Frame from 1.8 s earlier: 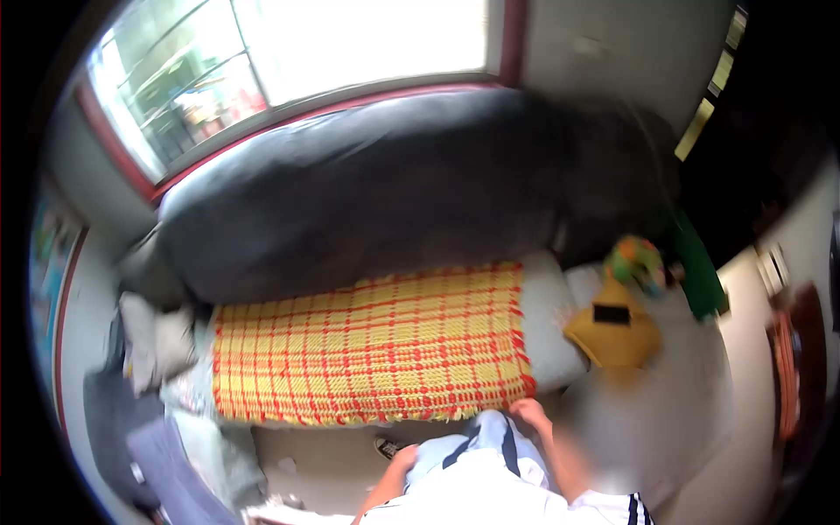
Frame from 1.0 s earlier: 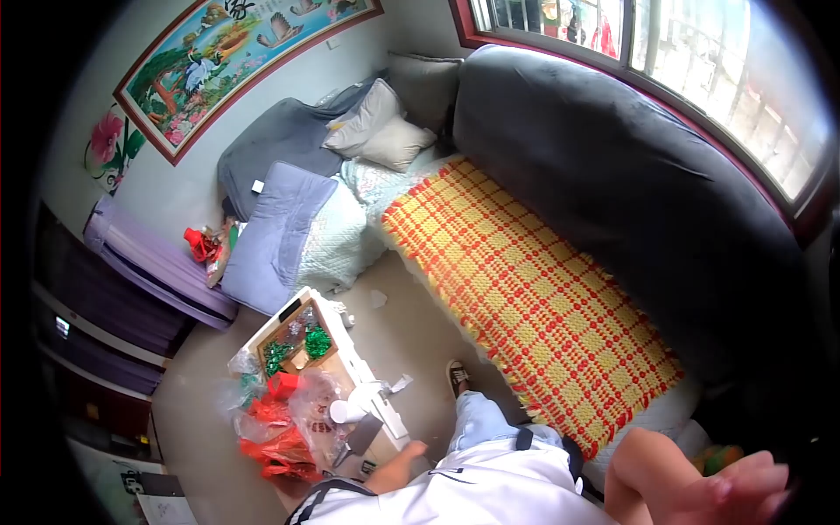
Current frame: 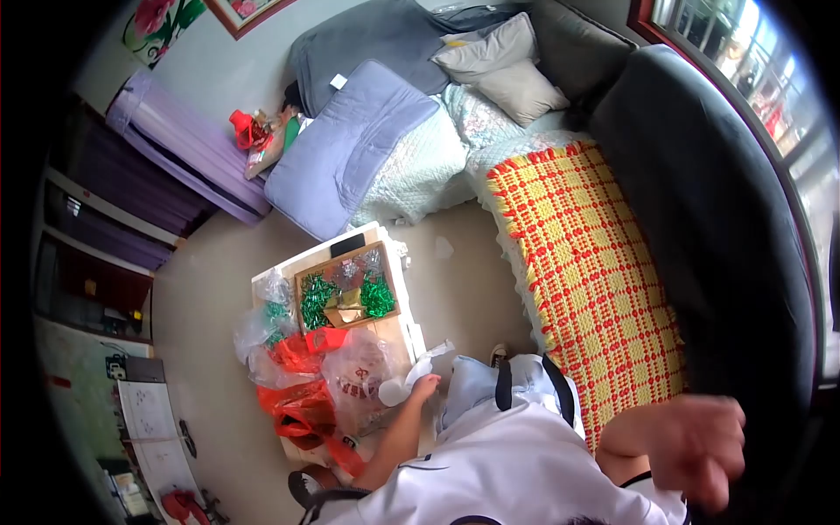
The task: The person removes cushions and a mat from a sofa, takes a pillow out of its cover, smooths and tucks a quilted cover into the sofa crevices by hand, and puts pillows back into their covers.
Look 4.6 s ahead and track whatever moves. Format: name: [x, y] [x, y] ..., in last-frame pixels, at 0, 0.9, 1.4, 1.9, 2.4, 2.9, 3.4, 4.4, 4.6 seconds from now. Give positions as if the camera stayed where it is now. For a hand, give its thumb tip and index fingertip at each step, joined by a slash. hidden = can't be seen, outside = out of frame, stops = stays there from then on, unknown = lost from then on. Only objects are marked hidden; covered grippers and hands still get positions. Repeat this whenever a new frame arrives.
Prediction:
lavender quilted mat: [345, 148] [345, 148] [345, 148] [362, 138] [385, 97] [516, 68] [627, 135] [643, 127] [633, 162]
left hand: [436, 380]/[441, 380] [435, 253]/[434, 255] [406, 174]/[410, 178] [380, 149]/[386, 160] [386, 102]/[389, 104] [491, 76]/[494, 70] [560, 96]/[567, 88] [550, 109]/[537, 93] [518, 111]/[516, 107]
right hand: [686, 463]/[691, 461] [515, 137]/[518, 135] [490, 144]/[493, 145] [442, 129]/[443, 130] [430, 92]/[440, 102] [557, 105]/[547, 108] [671, 293]/[668, 288] [714, 254]/[720, 254] [713, 312]/[717, 314]

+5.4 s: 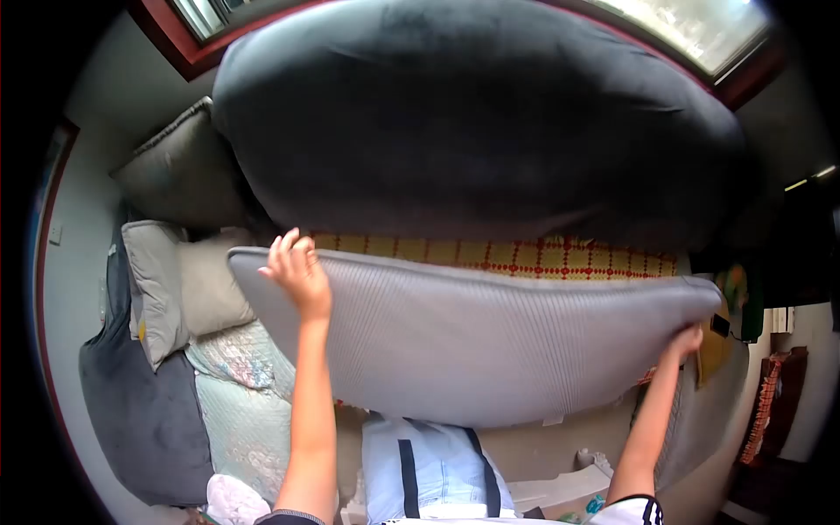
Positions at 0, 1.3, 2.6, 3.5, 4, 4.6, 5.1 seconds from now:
lavender quilted mat: [479, 341] [393, 318] [364, 316] stops
small beige cushion: [214, 282] [214, 282] [230, 323] [548, 300] stops
grey pillow with yellow stripe and exposed white insert: [155, 289] [155, 289] [155, 289] [155, 289] [155, 289] [166, 290] [213, 320]
left hand: [312, 259]/[310, 249] [358, 378]/[357, 364] [245, 379]/[253, 373] [328, 366]/[330, 368] [221, 365]/[210, 363] [155, 338]/[148, 344] [230, 380]/[231, 378]
right hand: [691, 319]/[692, 318] [430, 386]/[427, 380] [209, 325]/[216, 323] [488, 344]/[497, 346] [285, 329]/[296, 313] [289, 336]/[295, 322] [208, 306]/[221, 304]

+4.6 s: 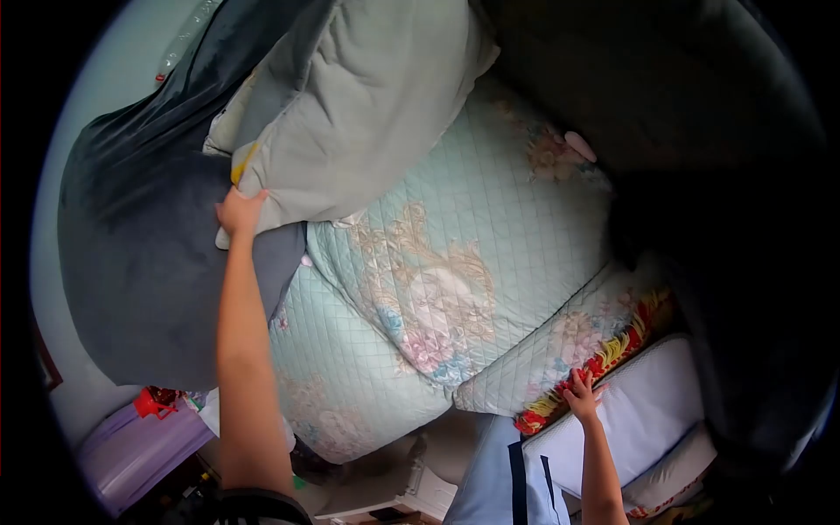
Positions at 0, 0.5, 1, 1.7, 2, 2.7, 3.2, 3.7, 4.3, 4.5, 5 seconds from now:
grey pillow with yellow stripe and exposed white insert: [361, 112] [522, 346] [625, 452] outside outside outside outside outside outside outside outside
left hand: [268, 193]/[239, 190] [508, 478]/[506, 471] [481, 444]/[468, 415] outside outside unknown
right hand: [564, 391]/[573, 372] [577, 369]/[572, 347] [575, 523]/[588, 508] outside outside unknown

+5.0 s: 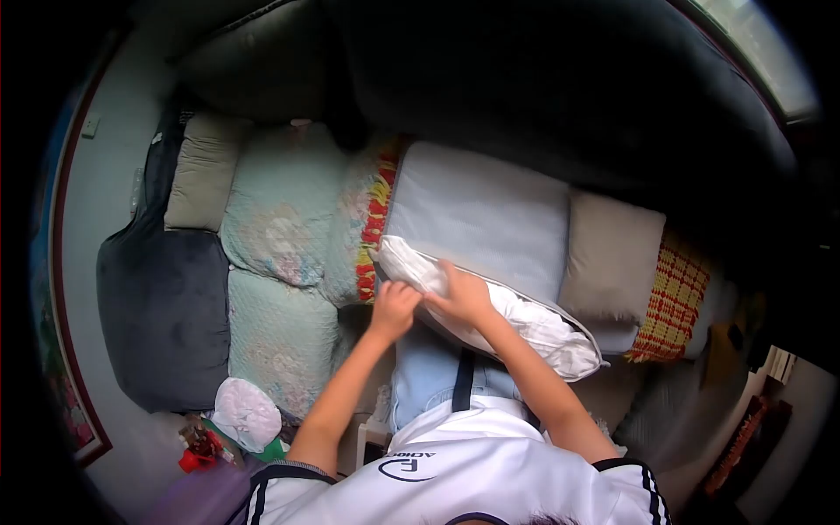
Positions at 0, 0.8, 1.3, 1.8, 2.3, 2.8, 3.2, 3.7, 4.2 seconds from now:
grey pillow with yellow stripe and exposed white insert: [488, 312] [482, 313] [477, 317] [480, 306] [474, 316] [508, 161] [548, 170] stops
left hand: [414, 306]/[418, 299] [371, 299]/[373, 296] [361, 310]/[357, 306] [390, 273]/[386, 253] [369, 264]/[372, 254] [353, 169]/[359, 167] [258, 277]/[261, 278] [177, 215]/[163, 218] [191, 217]/[183, 221]
right hand: [429, 297]/[446, 266] [394, 298]/[394, 280] [379, 308]/[385, 290] [476, 291]/[481, 269] [597, 293]/[594, 288] [595, 169]/[597, 160] [413, 214]/[417, 210] [284, 233]/[311, 214] [293, 237]/[308, 215]

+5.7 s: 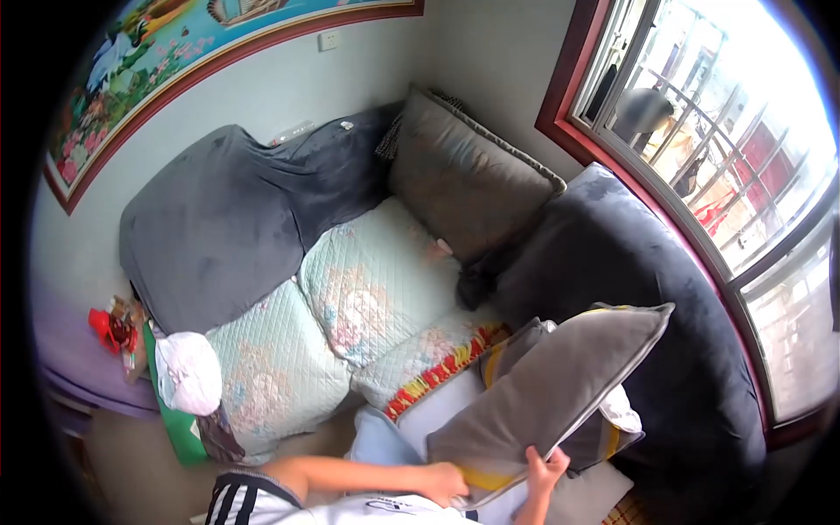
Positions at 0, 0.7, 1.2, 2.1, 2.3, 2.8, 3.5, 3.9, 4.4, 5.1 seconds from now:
grey pillow with yellow stripe: [545, 400] [504, 437] [490, 431] stops
white plastic bag of pink pieces: [188, 373] [188, 373] [188, 373] [188, 373] [187, 374] [195, 373] [195, 372] [211, 375] [307, 397] [435, 395]
left hand: [456, 506]/[455, 497] [410, 454]/[408, 455] [335, 489]/[335, 489] [224, 430]/[218, 427] [184, 395]/[175, 391] [201, 392]/[199, 387] [166, 384]/[155, 389] [168, 381]/[167, 378] [273, 423]/[269, 421] [376, 429]/[379, 427]
right hand: [533, 448]/[537, 447] [550, 450]/[558, 432] [481, 447]/[486, 429] [354, 435]/[357, 435] [286, 398]/[290, 398] [207, 383]/[211, 375] [186, 359]/[184, 360] [184, 355]/[186, 357] [274, 398]/[278, 396] [444, 394]/[444, 396]

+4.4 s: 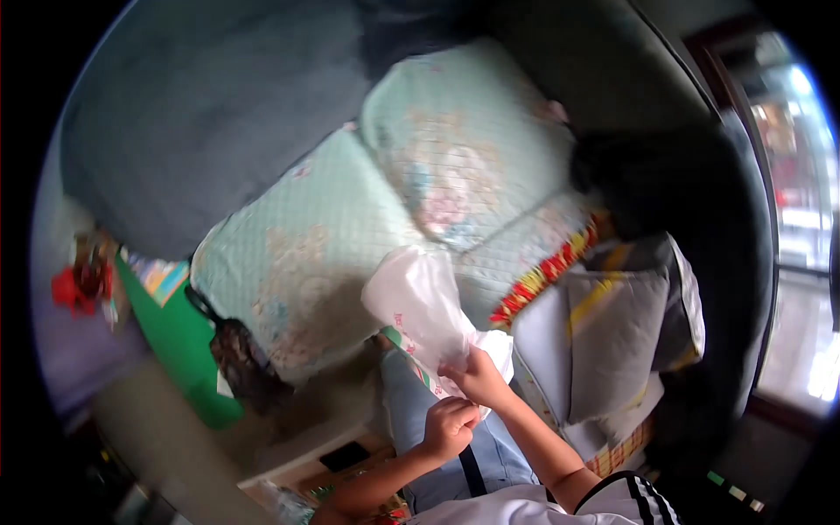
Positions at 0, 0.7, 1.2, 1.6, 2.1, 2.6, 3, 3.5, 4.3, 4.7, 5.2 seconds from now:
white plastic bag of pink pieces: [430, 322] [555, 292] [559, 292] [562, 299] stops
left hand: [469, 419]/[467, 421] [573, 368]/[574, 364] [448, 345]/[448, 343] [369, 332]/[351, 318] [318, 233]/[283, 215] [322, 231]/[286, 217] [323, 242]/[283, 217] [305, 252]/[278, 220] [426, 262]/[426, 254] [244, 349]/[218, 349] [255, 364]/[236, 359]
right hand: [443, 369]/[442, 358] [611, 308]/[608, 310] [616, 292]/[639, 288] [456, 248]/[454, 237] [347, 133]/[345, 121] [363, 134]/[365, 134] [512, 124]/[517, 127] [550, 109]/[549, 112] [607, 290]/[598, 282] [439, 326]/[428, 323] [352, 345]/[346, 346]

